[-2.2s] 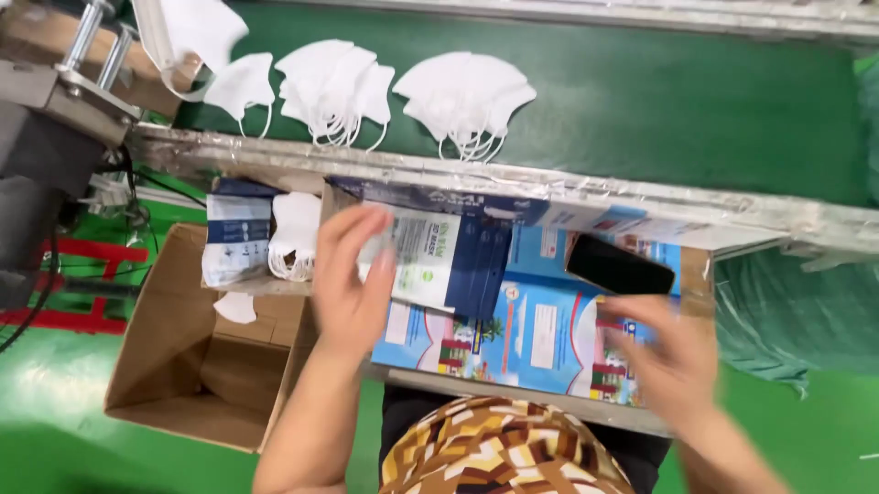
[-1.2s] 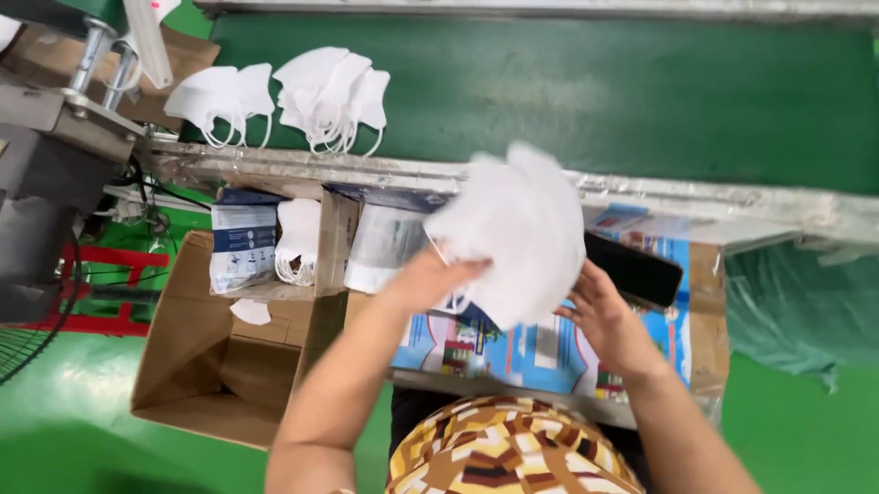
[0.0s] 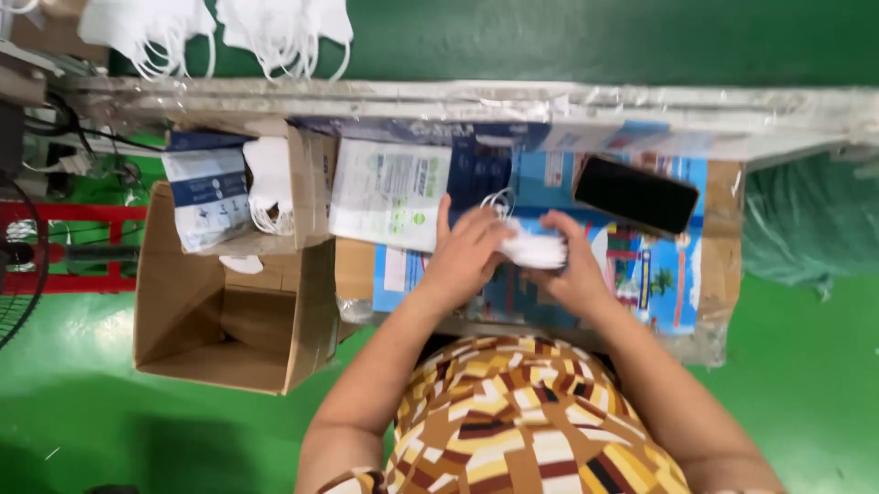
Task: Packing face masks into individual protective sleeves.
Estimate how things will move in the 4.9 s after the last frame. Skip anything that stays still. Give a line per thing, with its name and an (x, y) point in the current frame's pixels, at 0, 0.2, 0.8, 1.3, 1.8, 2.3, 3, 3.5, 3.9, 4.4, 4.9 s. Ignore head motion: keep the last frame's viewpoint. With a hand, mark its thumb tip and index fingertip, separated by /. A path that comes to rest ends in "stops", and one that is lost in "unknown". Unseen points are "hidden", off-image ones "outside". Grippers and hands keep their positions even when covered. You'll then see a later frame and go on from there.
stack of white face masks: (532, 247) (531, 264) (715, 283) (620, 368) (485, 280) (532, 256) hidden hidden hidden hidden hidden
stack of white face masks: (284, 27) (284, 27) (284, 27) (284, 27) (284, 27) (284, 27) (284, 27) (284, 27) (405, 2) (533, 154) (526, 262)
white and navy mask sleeve: (405, 195) (405, 195) (396, 205) (386, 211) (429, 226) (458, 267) (569, 304) (609, 287) hidden hidden hidden
left hand: (503, 260)/(515, 236) (505, 267)/(525, 217) (462, 229)/(457, 203) (442, 209)/(431, 216) (484, 245)/(470, 245) (504, 253)/(497, 246) (509, 266)/(509, 254) (498, 228)/(499, 221) (486, 55)/outside (485, 143)/(494, 115) (503, 289)/(525, 225)
right hand: (522, 275)/(542, 228) (516, 279)/(542, 228) (580, 273)/(576, 253) (579, 315)/(565, 308) (507, 280)/(514, 254) (520, 283)/(515, 273) (538, 280)/(538, 258) (582, 267)/(580, 252) (588, 247)/(571, 240) (580, 241)/(586, 201) (524, 297)/(541, 231)

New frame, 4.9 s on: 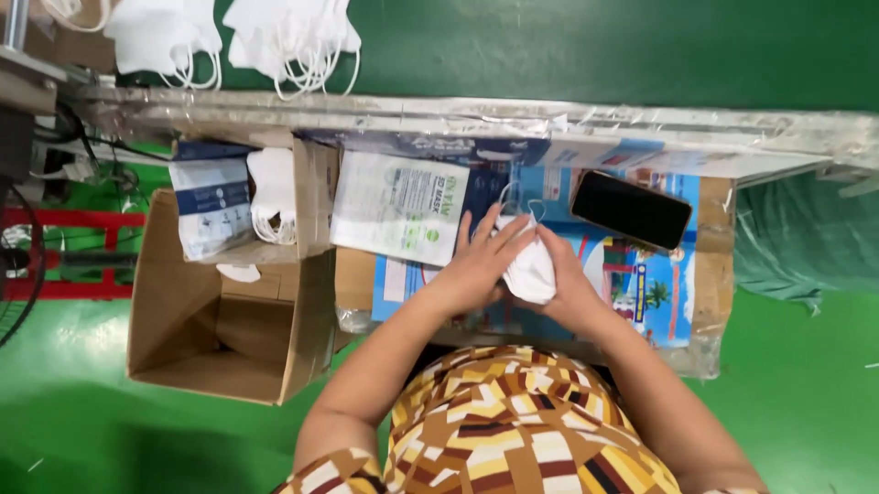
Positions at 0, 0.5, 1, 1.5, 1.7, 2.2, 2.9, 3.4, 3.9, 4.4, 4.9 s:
stack of white face masks: (527, 263) (540, 267) (723, 292) (523, 286) (499, 273) (524, 269) hidden hidden hidden hidden hidden
stack of white face masks: (293, 37) (293, 37) (293, 37) (293, 37) (293, 37) (293, 37) (293, 37) (293, 37) (293, 37) (522, 181) (515, 266)
white and navy mask sleeve: (412, 209) (412, 209) (404, 205) (403, 207) (463, 214) (487, 258) (494, 282) (499, 299) hidden hidden hidden
left hand: (504, 292)/(527, 228) (523, 277)/(536, 228) (472, 228)/(462, 202) (463, 218)/(458, 204) (487, 244)/(479, 240) (497, 239)/(497, 227) (505, 259)/(497, 243) (511, 277)/(508, 267) (447, 84)/(412, 16) (487, 191)/(498, 174) (506, 280)/(519, 210)
right hand: (524, 299)/(542, 234) (521, 281)/(524, 256) (596, 280)/(587, 259) (542, 289)/(530, 269) (517, 280)/(514, 246) (518, 291)/(508, 278) (521, 297)/(529, 281) (531, 275)/(527, 268) (844, 210)/(830, 182) (610, 239)/(628, 189) (526, 282)/(542, 234)

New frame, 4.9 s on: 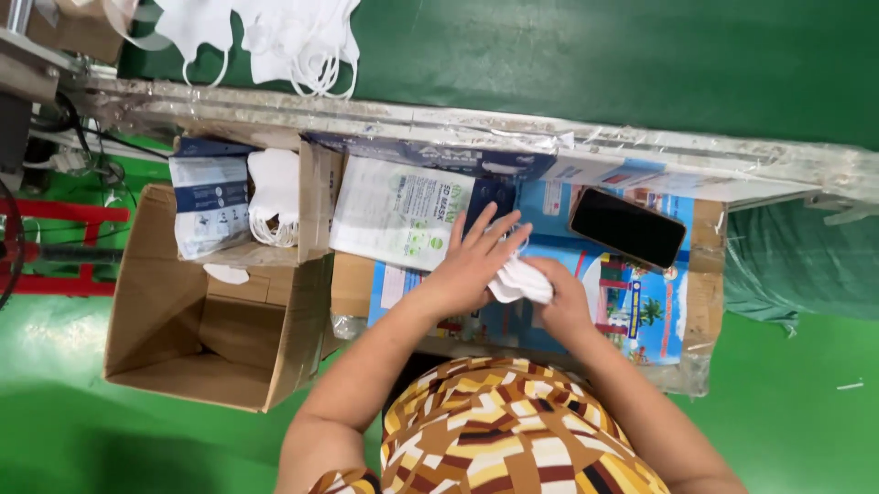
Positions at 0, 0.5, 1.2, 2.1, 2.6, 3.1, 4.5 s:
stack of white face masks: (521, 280) (545, 282) (536, 270) (540, 273) hidden hidden hidden
stack of white face masks: (299, 38) (299, 38) (299, 38) (299, 38) (299, 38) (299, 38) (522, 237)
white and navy mask sleeve: (412, 214) (412, 214) (413, 224) (496, 291) (499, 305) (508, 329) hidden
left hand: (504, 295)/(520, 226) (513, 279)/(521, 235) (468, 236)/(465, 217) (504, 254)/(503, 239) (512, 260)/(511, 261) (518, 287)/(515, 279) (491, 258)/(473, 200)
right hand: (523, 297)/(541, 250) (556, 293)/(550, 273) (557, 293)/(543, 266) (524, 293)/(520, 286) (518, 305)/(512, 298) (535, 291)/(533, 284) (548, 262)/(560, 236)

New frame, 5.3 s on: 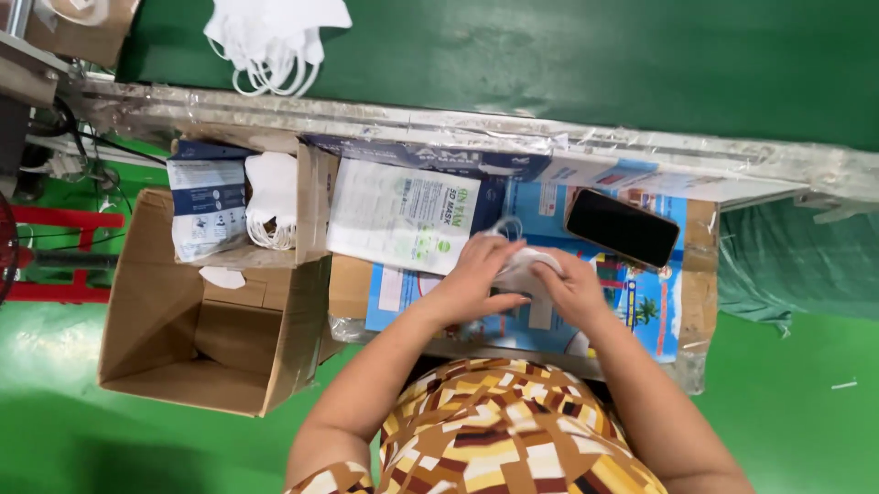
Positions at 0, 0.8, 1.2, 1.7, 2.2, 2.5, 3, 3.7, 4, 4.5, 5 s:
stack of white face masks: (525, 270) (521, 291) (552, 268) hidden hidden hidden hidden hidden hidden hidden hidden
stack of white face masks: (275, 34) (275, 34) (275, 34) (275, 34) (275, 34) (275, 34) (275, 34) (517, 214) (518, 253) (532, 278) (600, 286)
white and navy mask sleeve: (412, 217) (401, 218) (490, 244) (473, 299) (475, 312) (486, 323) (805, 145) hidden hidden hidden hidden
left hand: (514, 294)/(512, 233) (474, 228)/(464, 230) (507, 279)/(498, 271) (504, 272)/(502, 261) (490, 276)/(487, 265) (505, 298)/(507, 288) (422, 137)/(398, 105) (489, 226)/(500, 201) (498, 280)/(483, 205) (508, 285)/(529, 229) (478, 250)/(471, 234)
right hand: (538, 272)/(538, 245) (545, 294)/(534, 277) (537, 261)/(546, 253) (513, 318)/(506, 306) (516, 309)/(514, 295) (521, 297)/(515, 290) (783, 230)/(768, 233) (582, 263)/(609, 204) (543, 265)/(557, 233) (515, 291)/(535, 238) (586, 264)/(584, 247)

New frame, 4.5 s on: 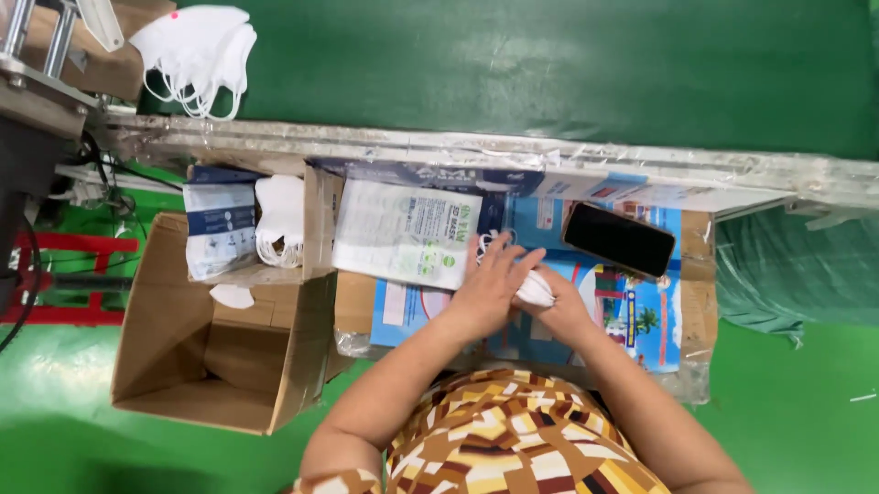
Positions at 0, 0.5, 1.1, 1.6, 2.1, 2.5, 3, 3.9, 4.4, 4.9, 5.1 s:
stack of white face masks: (533, 287) (602, 293) (500, 283) (536, 280) hidden hidden hidden hidden hidden hidden hidden
stack of white face masks: (196, 52) (196, 52) (196, 52) (196, 52) (196, 52) (196, 52) (196, 52) (528, 248) (534, 279) (543, 285) (586, 297)
white and navy mask sleeve: (416, 235) (405, 240) (466, 238) (462, 253) (480, 304) (476, 338) (515, 291) hidden hidden hidden hidden
left hand: (511, 298)/(531, 243) (481, 264)/(474, 249) (502, 279)/(494, 267) (509, 288)/(502, 284) (496, 273)/(495, 276) (509, 301)/(507, 293) (485, 254)/(483, 245) (489, 260)/(499, 243) (503, 303)/(522, 241) (522, 310)/(549, 256) (493, 259)/(496, 231)
right hand: (518, 304)/(538, 252) (587, 278)/(586, 261) (519, 300)/(522, 268) (520, 292)/(517, 275) (517, 330)/(515, 312) (521, 316)/(519, 294) (589, 286)/(584, 280) (566, 272)/(577, 228) (535, 305)/(562, 255) (536, 300)/(543, 267) (578, 292)/(568, 274)

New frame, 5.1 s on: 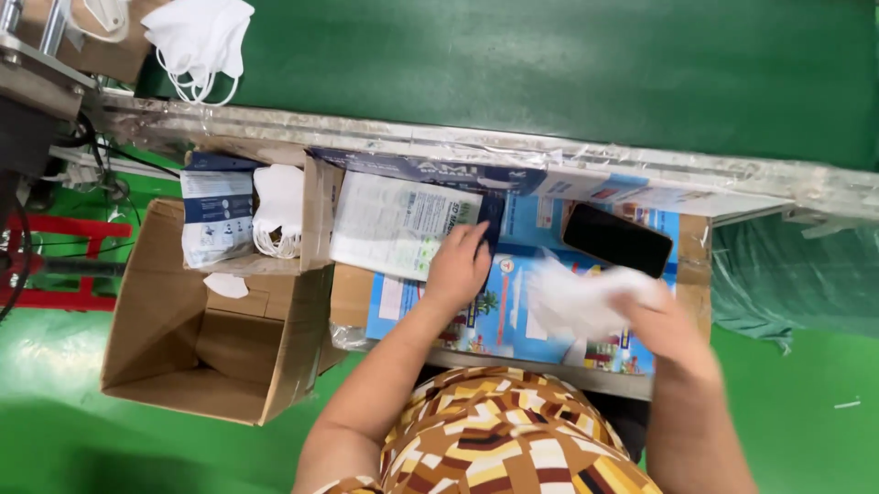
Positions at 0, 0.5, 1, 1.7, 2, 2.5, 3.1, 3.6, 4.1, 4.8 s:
stack of white face masks: (588, 299) (531, 281) (551, 282) (520, 302) hidden hidden hidden hidden hidden hidden
stack of white face masks: (198, 40) (198, 40) (198, 40) (198, 40) (198, 40) (198, 40) (198, 40) (198, 40) (353, 40) (505, 290)
white and navy mask sleeve: (413, 228) (408, 232) (485, 250) (469, 296) (476, 291) (489, 291) (494, 334) hidden hidden hidden
left hand: (492, 259)/(496, 232) (480, 247)/(469, 242) (518, 291)/(508, 289) (511, 279)/(511, 281) (480, 252)/(480, 253) (496, 270)/(486, 259) (516, 307)/(517, 297) (440, 151)/(421, 111) (348, 94)/(354, 80) (504, 316)/(485, 224)
right hand: (575, 295)/(566, 277) (554, 311)/(542, 287) (544, 278)/(551, 274) (519, 332)/(522, 315) (519, 317)/(526, 288) (528, 313)/(530, 300) (538, 308)/(528, 294) (836, 246)/(816, 219) (636, 264)/(625, 257) (523, 308)/(527, 272)

